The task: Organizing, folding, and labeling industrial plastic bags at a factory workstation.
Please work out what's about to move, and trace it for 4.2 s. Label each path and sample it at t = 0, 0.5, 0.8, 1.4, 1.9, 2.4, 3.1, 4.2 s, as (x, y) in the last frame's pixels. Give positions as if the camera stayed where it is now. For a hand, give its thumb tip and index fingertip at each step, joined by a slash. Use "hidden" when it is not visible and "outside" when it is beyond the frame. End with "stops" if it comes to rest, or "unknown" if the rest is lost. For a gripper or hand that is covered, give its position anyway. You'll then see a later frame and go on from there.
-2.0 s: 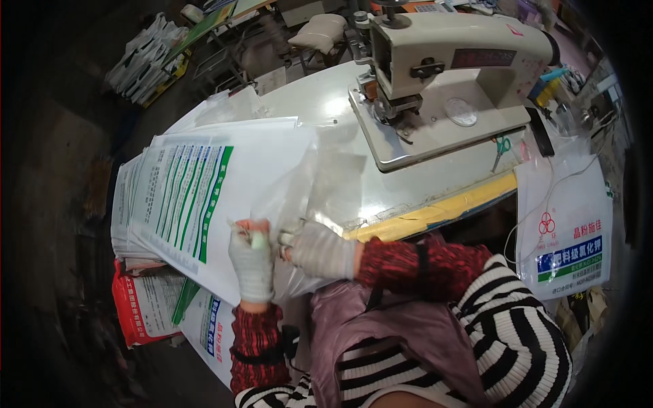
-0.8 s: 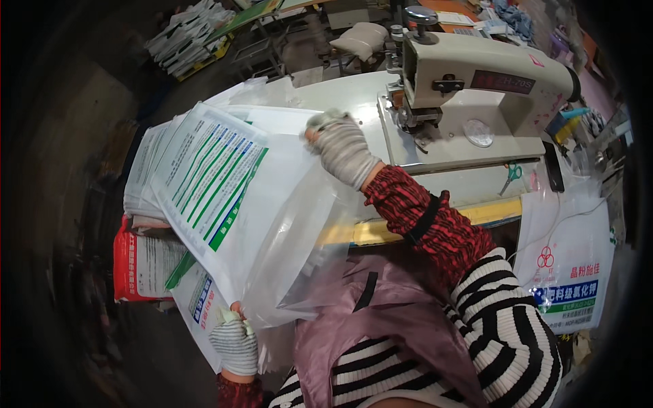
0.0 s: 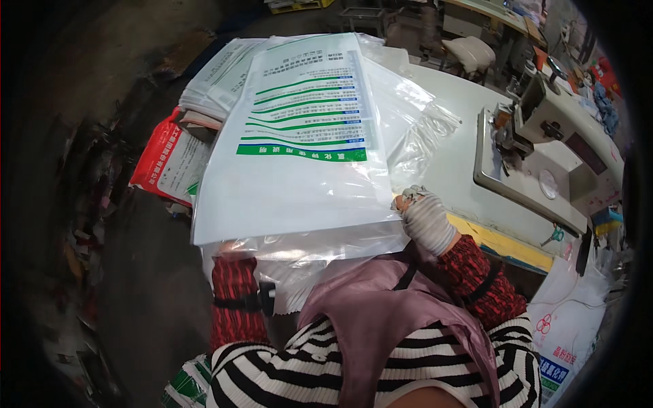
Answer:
white printed plastic bag with clear liner: (301, 155) (301, 153) (321, 148) (423, 131) (418, 112) (448, 124) (462, 97) (447, 124)
left hand: (279, 222)/(272, 202) (206, 210)/(208, 196) (192, 200)/(205, 196) (479, 126)/(473, 116) (454, 120)/(449, 112) (455, 176)/(448, 164) (475, 208)/(471, 198) (472, 257)/(469, 252)
right hand: (409, 210)/(405, 207) (417, 209)/(413, 207) (424, 215)/(422, 211) (467, 275)/(476, 257) (475, 233)/(480, 207) (476, 191)/(488, 172) (479, 200)/(484, 179) (480, 189)/(489, 171)

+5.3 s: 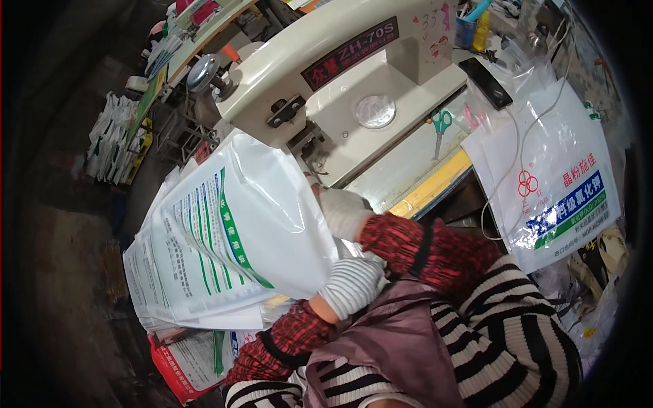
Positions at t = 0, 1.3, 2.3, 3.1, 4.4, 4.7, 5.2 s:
white printed plastic bag with clear liner: (240, 230) (220, 232) (224, 232) (226, 230) (193, 242) (187, 251) (203, 284)
left hand: (384, 279)/(376, 272) (308, 258)/(301, 243) (320, 234)/(314, 222) (360, 296)/(355, 278) (295, 282)/(297, 264) (189, 287)/(194, 287) (229, 337)/(242, 312)
right hand: (325, 201)/(319, 177) (332, 270)/(329, 264) (342, 273)/(342, 258) (335, 238)/(343, 227) (296, 240)/(286, 230) (277, 269)/(259, 272) (278, 357)/(271, 348)

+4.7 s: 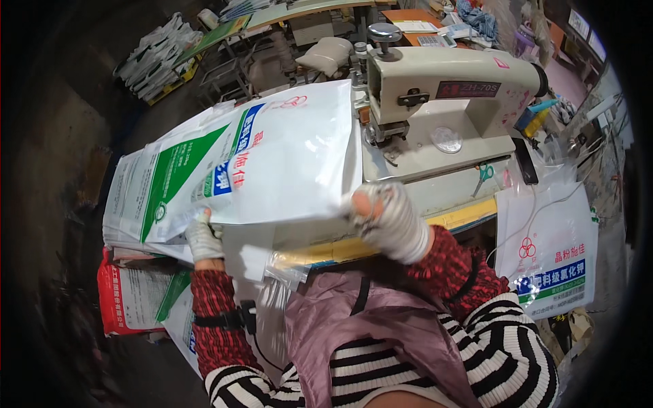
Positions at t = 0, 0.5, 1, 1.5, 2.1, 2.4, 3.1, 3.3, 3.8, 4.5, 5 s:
white printed plastic bag with clear liner: (243, 165) (236, 211) (245, 233) (246, 222) (242, 231) (242, 238) (170, 316) (139, 357) (202, 335) (209, 278) (209, 278)
white printed plastic bag with clear liner: (262, 144) (262, 144) (262, 144) (262, 144) (262, 144) (262, 144) (262, 144) (262, 144) (262, 144) (262, 144) (223, 181)
left hand: (201, 207)/(205, 211) (223, 275)/(246, 257) (244, 311)/(256, 306) (258, 315)/(267, 320) (250, 324)/(260, 331) (254, 331)/(268, 330) (185, 391)/(162, 387) outside (208, 398)/(217, 403) (235, 317)/(228, 311) (296, 198)/(291, 197)
right hand: (355, 212)/(339, 207) (290, 309)/(286, 297) (328, 282)/(321, 280) (314, 230)/(306, 224) (332, 203)/(340, 194) (348, 215)/(351, 211) (290, 245)/(297, 243) (210, 279)/(220, 279) (275, 287)/(274, 286) (301, 292)/(296, 293) (326, 202)/(327, 202)

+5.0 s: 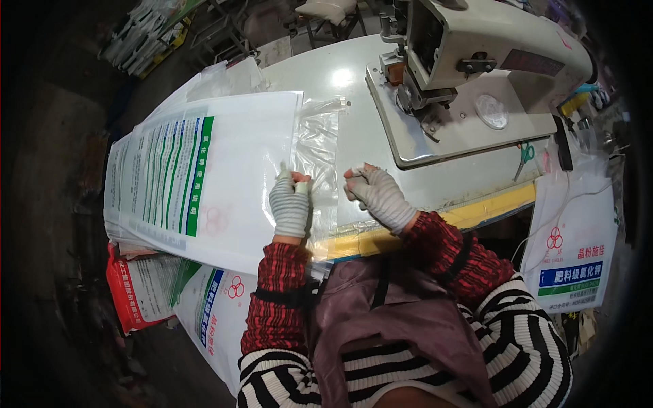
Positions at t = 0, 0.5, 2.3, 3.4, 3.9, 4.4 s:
white printed plastic bag with clear liner: (212, 178) (210, 177) (228, 264) (190, 306) (196, 310) (254, 248)
left hand: (307, 177)/(301, 176) (299, 182)/(299, 187) (214, 327)/(214, 326) (223, 338)/(224, 338) (174, 364)/(178, 352) (80, 203)/(89, 188)
right hand: (346, 184)/(345, 182) (335, 165)/(335, 163) (316, 185)/(315, 185) (337, 248)/(332, 246) (351, 252)/(346, 249) (364, 280)/(362, 269)

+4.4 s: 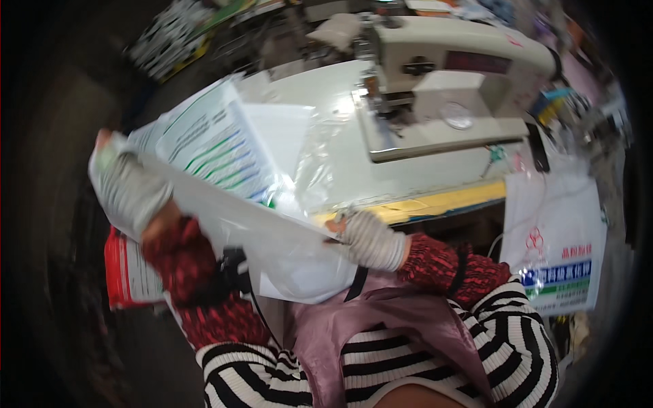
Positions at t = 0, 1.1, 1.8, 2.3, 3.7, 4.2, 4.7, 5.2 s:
white printed plastic bag with clear liner: (240, 189) (301, 145) (306, 112) (312, 107) (300, 126) (293, 137) (293, 139) (297, 131)
left hand: (122, 138)/(129, 132) (304, 220)/(302, 217) (367, 203)/(364, 195) (372, 200)/(379, 202) (390, 228)/(392, 218) (388, 211)/(386, 216) (334, 208)/(328, 196) (365, 180)/(361, 161)
right hand: (329, 245)/(328, 237) (383, 152)/(378, 144) (376, 173)/(378, 151) (380, 163)/(383, 135) (371, 188)/(370, 168) (373, 167)/(376, 149) (368, 213)/(361, 206) (374, 219)/(371, 205)

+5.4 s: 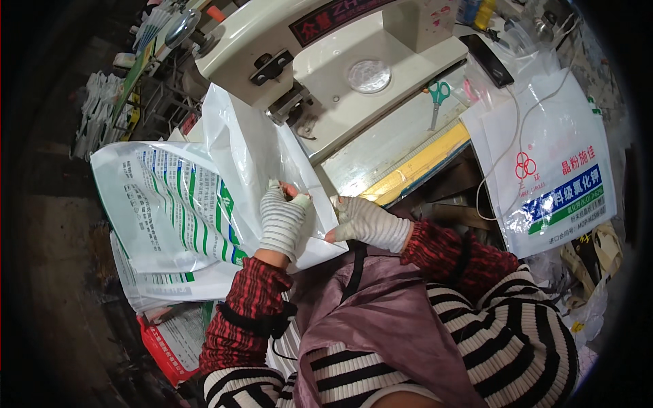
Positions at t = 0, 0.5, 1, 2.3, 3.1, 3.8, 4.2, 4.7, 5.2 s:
white printed plastic bag with clear liner: (214, 194) (216, 198) (209, 185) (169, 207) (194, 257) (211, 274) (220, 284) (221, 358) (244, 339)
left hand: (304, 194)/(295, 190) (341, 226)/(332, 219) (344, 229)/(342, 225) (150, 280)/(153, 274) (197, 309)/(203, 298) (258, 348)/(261, 341) (274, 354)/(281, 345) (278, 407)/(284, 406) (289, 387)/(290, 389)
right hand: (326, 238)/(317, 214) (323, 194)/(317, 199) (318, 192)/(330, 183) (236, 192)/(230, 183) (288, 342)/(286, 338) (273, 210)/(279, 197) (307, 224)/(309, 203) (227, 324)/(227, 313) (274, 284)/(289, 287)

